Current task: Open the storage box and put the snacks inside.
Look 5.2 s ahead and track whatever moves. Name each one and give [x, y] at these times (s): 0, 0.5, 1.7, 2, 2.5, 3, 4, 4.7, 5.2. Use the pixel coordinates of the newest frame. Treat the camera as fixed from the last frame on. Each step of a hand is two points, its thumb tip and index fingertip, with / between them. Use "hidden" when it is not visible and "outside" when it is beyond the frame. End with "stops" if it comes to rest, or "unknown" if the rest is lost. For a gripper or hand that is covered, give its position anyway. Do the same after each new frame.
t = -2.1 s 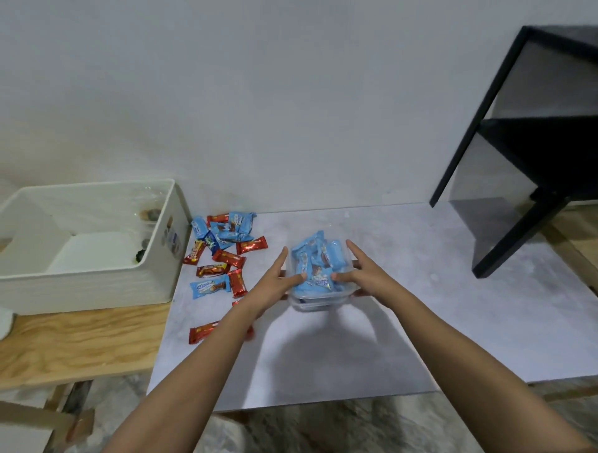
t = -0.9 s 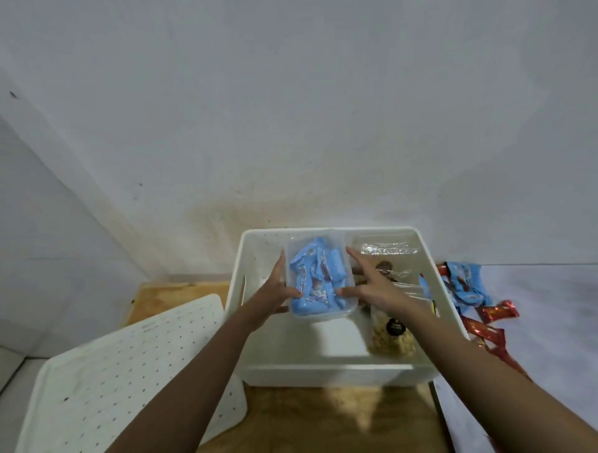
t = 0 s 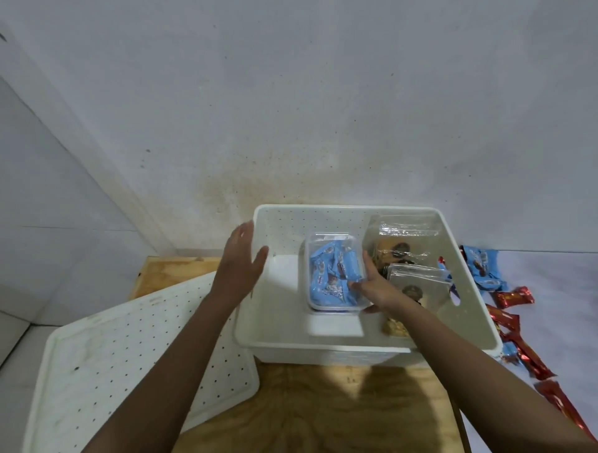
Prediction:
stacked clear containers of blue snacks: [335, 273] [304, 271] [282, 273] stops
handful of red, yellow and blue snack bars: [516, 351] [516, 351] [516, 351] [508, 363] [462, 295] [448, 277] [473, 303] [537, 268] [355, 272]
handful of light blue and red snack packets: [486, 269] [486, 269] [486, 269] [486, 269] [495, 274] [493, 273] [545, 298] outside [388, 252]
handful of dark blue and red snack bars: [458, 275] [458, 275] [458, 275] [458, 275] [462, 258] [458, 252] [471, 257] stops
left hand: [270, 245]/[255, 219] [256, 252]/[253, 236] outside/[531, 414] [550, 426]/[514, 375] [489, 305]/[465, 281] [488, 277]/[451, 260] [516, 312]/[492, 290] outside/[583, 239] [390, 283]/[367, 258]
right hand: [350, 281]/[358, 252] [319, 279]/[336, 247] [578, 428]/[588, 399] [562, 393]/[560, 362] [501, 302]/[501, 275] [494, 293]/[489, 264] [554, 301]/[551, 284] outside [396, 258]/[390, 244]

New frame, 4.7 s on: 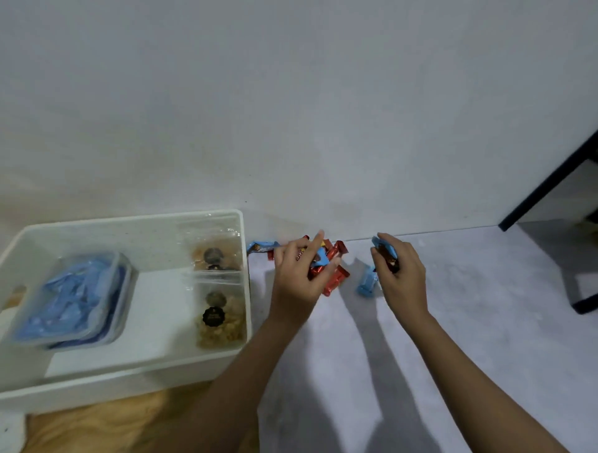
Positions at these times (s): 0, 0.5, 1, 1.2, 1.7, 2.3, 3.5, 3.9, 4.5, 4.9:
handful of red, yellow and blue snack bars: [313, 259] [141, 289] [159, 344] stops
handful of light blue and red snack packets: [386, 252] [194, 262] [181, 288] [181, 288] [181, 288] [181, 288] [181, 288] [181, 288] [181, 288] hidden
handful of dark blue and red snack bars: [271, 248] [271, 248] [271, 248] [271, 248] [271, 248] [289, 250] [303, 259] [303, 264] [323, 221] [164, 246]
handful of red and light blue snack bars: [336, 276] [336, 276] [336, 276] [336, 276] [336, 276] [316, 269] [335, 269] [344, 263] [369, 229] [219, 238]
left hand: [335, 257]/[320, 228] [123, 300]/[118, 274] [145, 258]/[150, 246] [246, 234]/[252, 222] [297, 276]/[273, 266] [295, 252]/[271, 247] [308, 259]/[299, 252] [307, 264]/[297, 253] [326, 221]/[316, 202] [170, 245]/[161, 217]
right hand: [374, 252]/[375, 235] [135, 272]/[132, 256] [209, 276]/[201, 245] [304, 266]/[301, 242] [357, 296]/[365, 263] [309, 282]/[316, 251] [334, 271]/[333, 259] [341, 267]/[341, 254] [358, 232]/[363, 216] [204, 247]/[210, 227]

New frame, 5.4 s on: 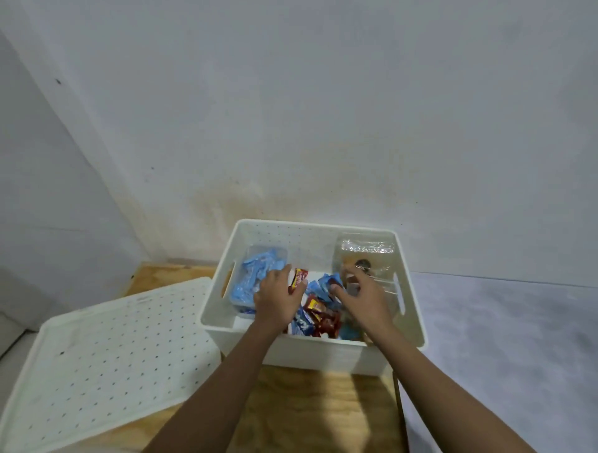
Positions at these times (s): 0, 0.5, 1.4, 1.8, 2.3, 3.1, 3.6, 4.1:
white perforated box lid: [117, 360] [117, 360] [157, 355] [86, 300] [239, 259] [313, 281] stops
left hand: [304, 278]/[286, 263] [138, 289]/[125, 278] [40, 421]/[1, 389] outside [133, 309]/[104, 252] [259, 303]/[214, 261] [264, 295]/[239, 264] [300, 296]/[283, 261]
right hand: [330, 285]/[343, 265] [207, 270]/[217, 249] [154, 368]/[207, 328] [84, 317]/[152, 268] [273, 300]/[336, 277] [370, 309]/[406, 302] [364, 301]/[397, 285] [340, 299]/[354, 274]

